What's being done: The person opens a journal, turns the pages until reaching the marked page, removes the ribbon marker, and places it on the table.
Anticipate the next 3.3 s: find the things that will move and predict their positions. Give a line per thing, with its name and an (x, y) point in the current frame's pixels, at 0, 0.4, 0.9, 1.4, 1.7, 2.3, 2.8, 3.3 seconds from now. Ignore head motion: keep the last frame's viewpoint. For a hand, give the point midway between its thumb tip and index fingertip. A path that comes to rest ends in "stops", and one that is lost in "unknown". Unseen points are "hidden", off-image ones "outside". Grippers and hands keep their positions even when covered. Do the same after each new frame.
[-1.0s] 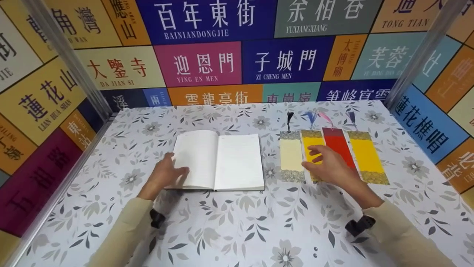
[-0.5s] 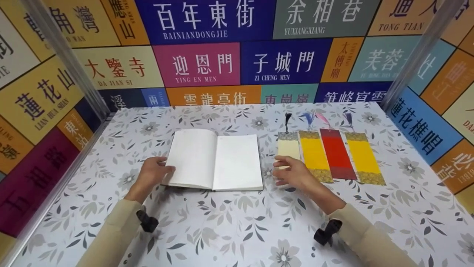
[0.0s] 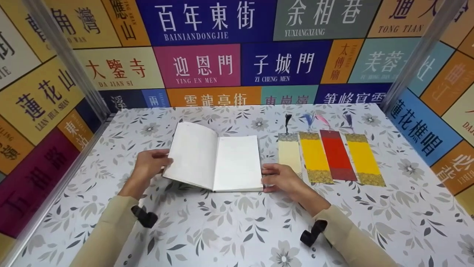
black hardcover journal: (216, 159) (221, 157) (229, 157) (237, 157) (238, 157) (239, 161) (238, 163) hidden
left hand: (176, 152) (187, 141) (206, 134) (228, 137) (243, 152) (249, 169) (248, 171) unknown
right hand: (267, 169) (268, 168) (270, 166) (271, 161) (271, 159) (264, 167) (263, 176) unknown

